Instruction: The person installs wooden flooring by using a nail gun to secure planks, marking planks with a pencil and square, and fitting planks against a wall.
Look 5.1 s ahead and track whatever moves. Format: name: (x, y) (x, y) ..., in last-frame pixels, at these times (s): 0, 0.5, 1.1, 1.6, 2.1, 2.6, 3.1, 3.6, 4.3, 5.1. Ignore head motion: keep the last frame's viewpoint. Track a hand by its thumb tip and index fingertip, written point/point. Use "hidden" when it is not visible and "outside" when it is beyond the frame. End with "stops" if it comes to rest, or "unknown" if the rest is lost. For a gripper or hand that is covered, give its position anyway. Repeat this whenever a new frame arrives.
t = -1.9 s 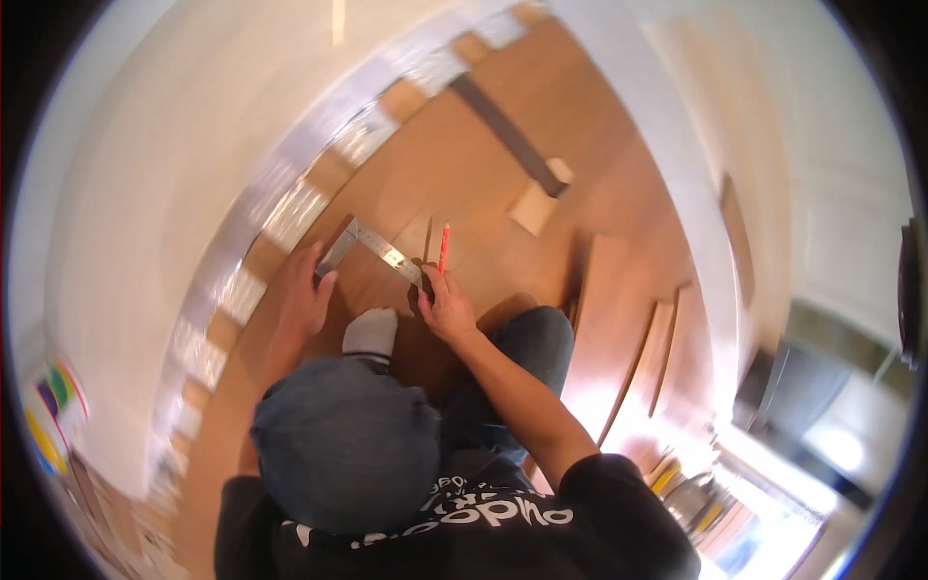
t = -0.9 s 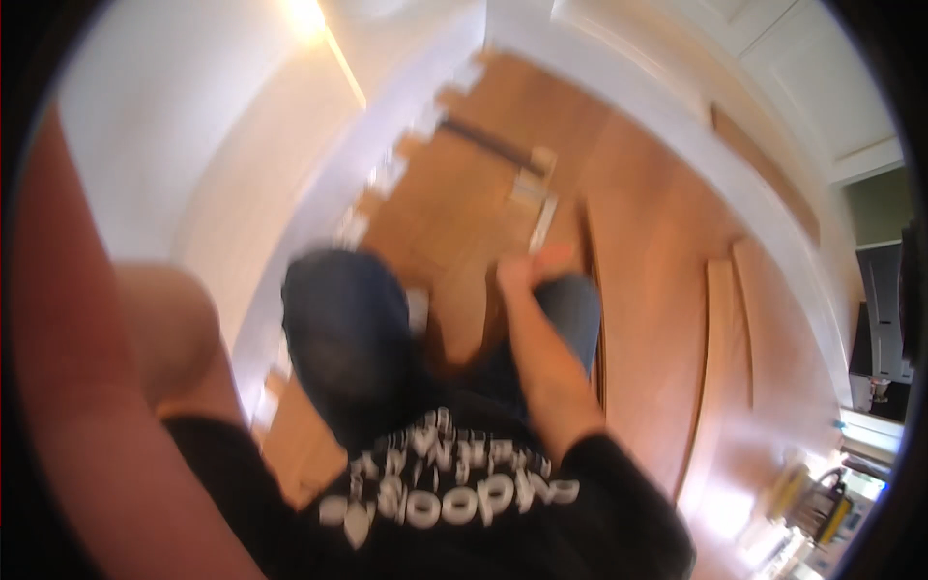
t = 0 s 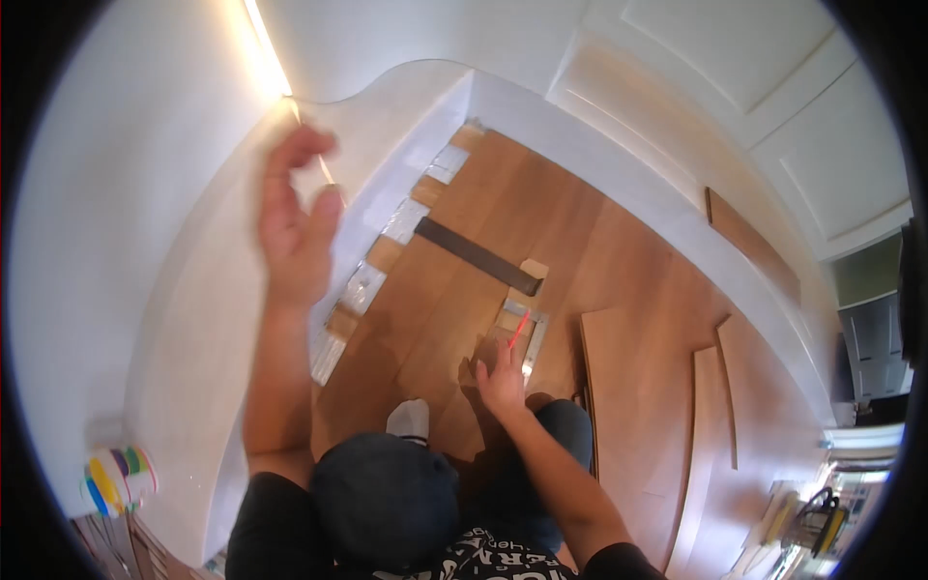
red pencil: (518, 332) (458, 228) (552, 232) (584, 266) hidden hidden hidden (652, 471) (541, 349) hidden
dark metal pull bar: (478, 257) (461, 264) (563, 265) (591, 288) (592, 274) stops
wooden floor plank: (753, 244) (753, 244) (753, 244) (753, 244) (753, 244) (747, 278) (695, 402) (524, 462) (457, 268) (449, 251)
left hand: (343, 209)/(312, 148) (407, 234)/(401, 221) (496, 318)/(506, 293) (513, 302)/(524, 282) (507, 294)/(517, 278) (511, 295)/(522, 278) (433, 333)/(436, 306) (480, 425)/(465, 402) (380, 318)/(377, 338) (391, 262)/(389, 282)
right hand: (482, 360)/(502, 333) (452, 266)/(459, 237) (564, 269)/(552, 242) (593, 299)/(585, 272) (715, 238)/(711, 252) (728, 276)/(719, 275) (662, 491)/(654, 493) (633, 509)/(643, 494) (533, 370)/(542, 340) (531, 424)/(522, 408)

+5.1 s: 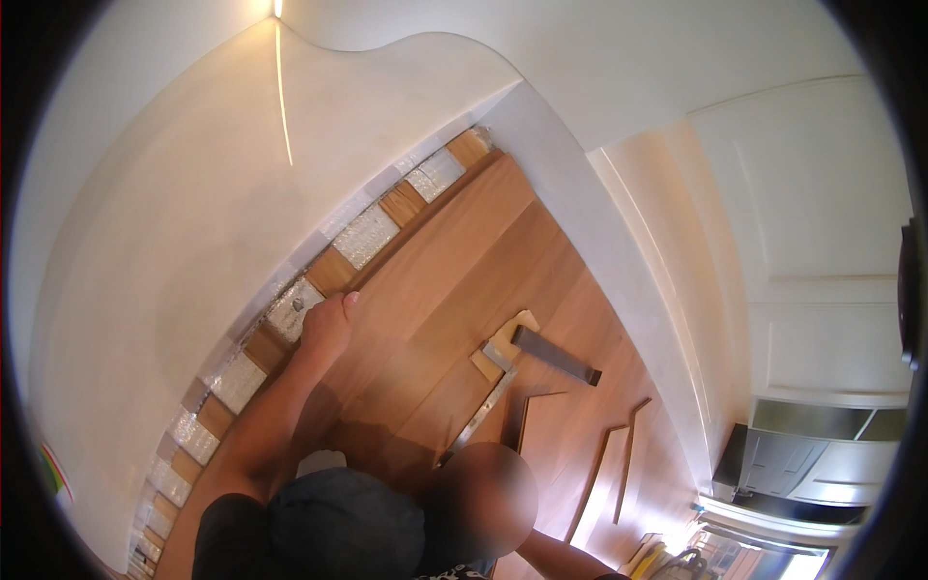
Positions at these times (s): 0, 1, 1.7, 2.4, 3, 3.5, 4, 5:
red pencil: hidden (511, 463) (502, 463) (480, 461) (479, 457) (479, 462) (450, 370) (395, 365)
wooden floor plank: (420, 290) (363, 347) (358, 336) (371, 332) (363, 330) (374, 328) (392, 307) (336, 346)
left hand: (355, 293)/(345, 311) (289, 421)/(291, 427) (294, 405)/(301, 416) (294, 403)/(298, 418) (298, 406)/(300, 420) (296, 400)/(301, 416) (293, 402)/(295, 417) (297, 402)/(303, 416)
right hand: (468, 498)/(463, 483) (480, 504)/(477, 490) (479, 496)/(476, 482) (461, 493)/(458, 476) (460, 492)/(458, 474) (456, 495)/(456, 475) (399, 398)/(425, 371) (371, 375)/(385, 347)

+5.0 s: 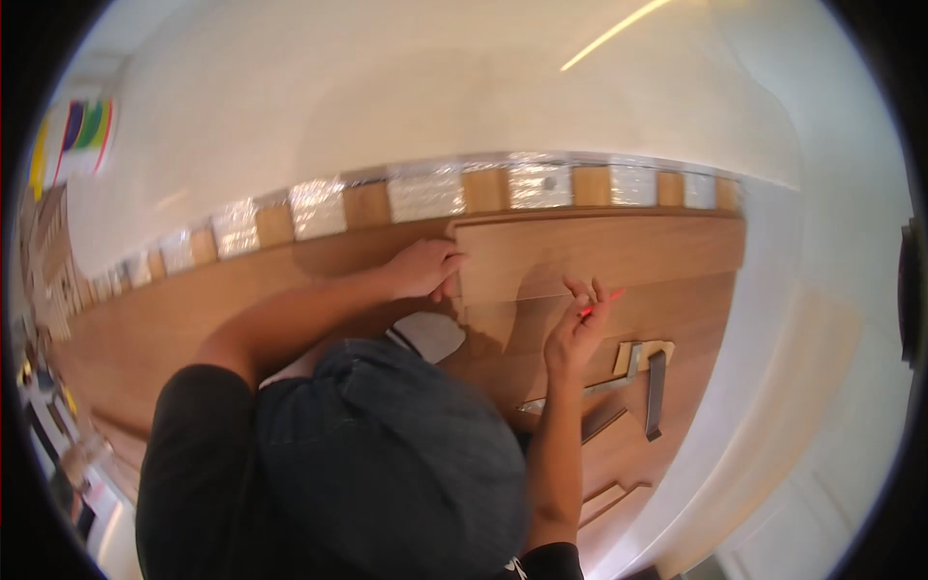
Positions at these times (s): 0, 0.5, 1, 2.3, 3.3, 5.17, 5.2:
metal try square: (602, 386) (602, 386) (602, 386) (602, 386) (602, 386) (531, 325) (528, 325)
red pencil: (599, 303) (516, 242) (503, 242) (579, 329) (566, 508) hidden hidden
wooden floor plank: (609, 254) (604, 249) (606, 249) (634, 288) (549, 445) (283, 282) (281, 284)
left hand: (465, 259)/(454, 275) (468, 260)/(457, 275) (466, 259)/(453, 275) (506, 311)/(485, 289) (589, 487)/(594, 428) (224, 294)/(224, 291) (224, 292)/(222, 289)
right hand: (574, 295)/(599, 282) (491, 232)/(492, 223) (470, 240)/(470, 234) (582, 310)/(584, 321) (565, 493)/(574, 487) (534, 320)/(531, 325) (532, 318)/(529, 322)

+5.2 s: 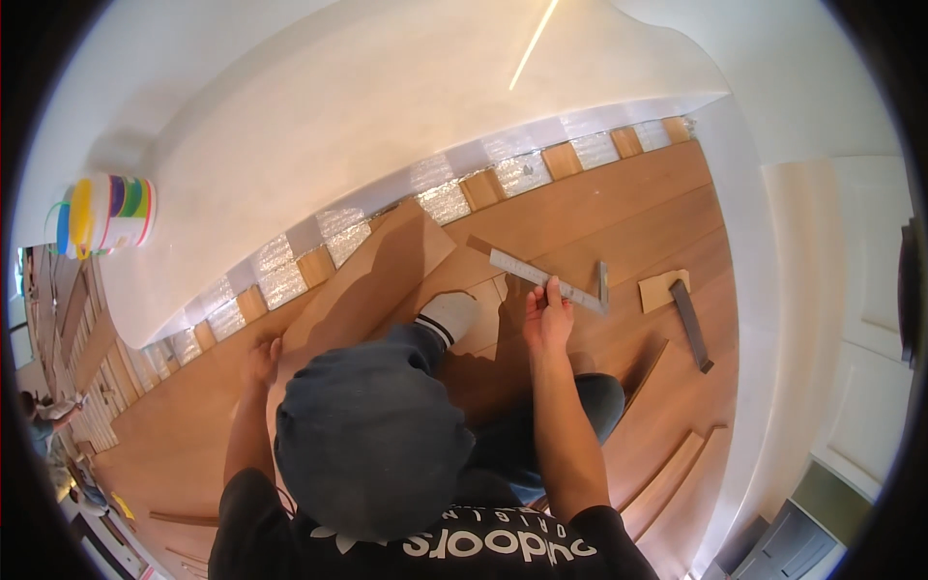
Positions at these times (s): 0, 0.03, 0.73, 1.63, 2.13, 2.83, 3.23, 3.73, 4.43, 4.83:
metal try square: (554, 284) (551, 285) (503, 259) (484, 250) (484, 245) (484, 246) (484, 246) (485, 246) (485, 246) (488, 234)
red pencil: hidden hidden (533, 329) (505, 302) (505, 288) (491, 258) (489, 256) (489, 256) (489, 256) (498, 276)
wooden floor plank: (331, 322) (330, 323) (374, 300) stops
left hand: (277, 340)/(275, 341) (277, 338)/(274, 338) (467, 210)/(459, 226) (462, 212)/(452, 213) (463, 217)/(450, 216) (463, 217)/(449, 213) (464, 217)/(450, 215) (464, 217)/(450, 216) (464, 216)/(450, 214) (474, 213)/(464, 214)
right hand: (555, 280)/(555, 287) (553, 279)/(552, 285) (512, 317)/(528, 300) (496, 301)/(501, 276) (496, 286)/(501, 261) (476, 235)/(482, 234) (476, 235)/(479, 233) (475, 236)/(479, 234) (475, 236)/(480, 233) (492, 264)/(503, 246)

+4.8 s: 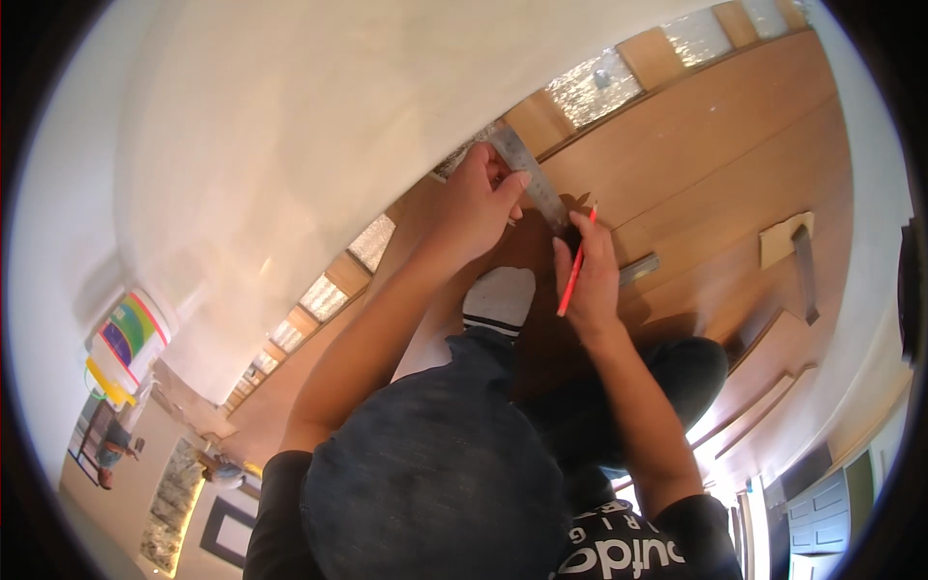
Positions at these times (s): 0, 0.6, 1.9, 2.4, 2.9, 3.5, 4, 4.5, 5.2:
metal try square: (552, 207) (270, 443) (384, 420) (371, 413) stops
red pencil: (577, 261) (481, 396) (363, 343) (347, 366) (323, 389) (321, 387) (320, 388) (320, 387) (307, 393)
left hand: (524, 170)/(509, 167) (266, 448)/(275, 440) (372, 415)/(374, 409) (351, 404)/(357, 397) stops
right hand: (567, 238)/(579, 214) (442, 377)/(419, 344) (387, 356)/(354, 344) (370, 368)/(325, 360) (329, 395)/(322, 387) (329, 392)/(324, 387) (329, 392)/(324, 387) (329, 391)/(324, 386) (312, 398)/(313, 391)

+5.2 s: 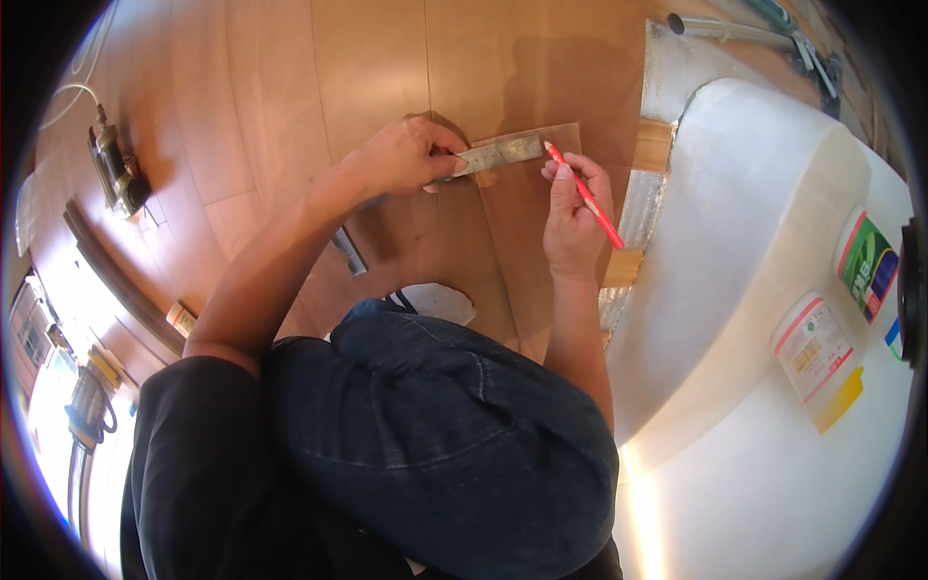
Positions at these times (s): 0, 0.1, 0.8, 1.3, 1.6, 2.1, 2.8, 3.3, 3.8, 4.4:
metal try square: (428, 171) (429, 170) (429, 170) (426, 171) (424, 170) (404, 195) (613, 425) (601, 351) (525, 209) (594, 205)
red pencil: (584, 194) (582, 192) (576, 191) (569, 198) (567, 196) (569, 357) hidden hidden (532, 252) (576, 251)
left hand: (460, 164)/(459, 162) (460, 164)/(460, 163) (460, 164)/(460, 163) (459, 161)/(460, 159) (458, 161)/(458, 161) (432, 195)/(430, 194) (585, 436)/(587, 428) (589, 296)/(588, 282) (373, 112)/(374, 106) (368, 115)/(372, 108)
right hand: (563, 168)/(563, 158) (558, 165)/(561, 157) (553, 166)/(557, 160) (551, 168)/(555, 162) (549, 166)/(552, 160) (557, 329)/(563, 320) (513, 417)/(537, 412) (501, 400)/(525, 394) (529, 256)/(556, 220) (566, 250)/(604, 226)

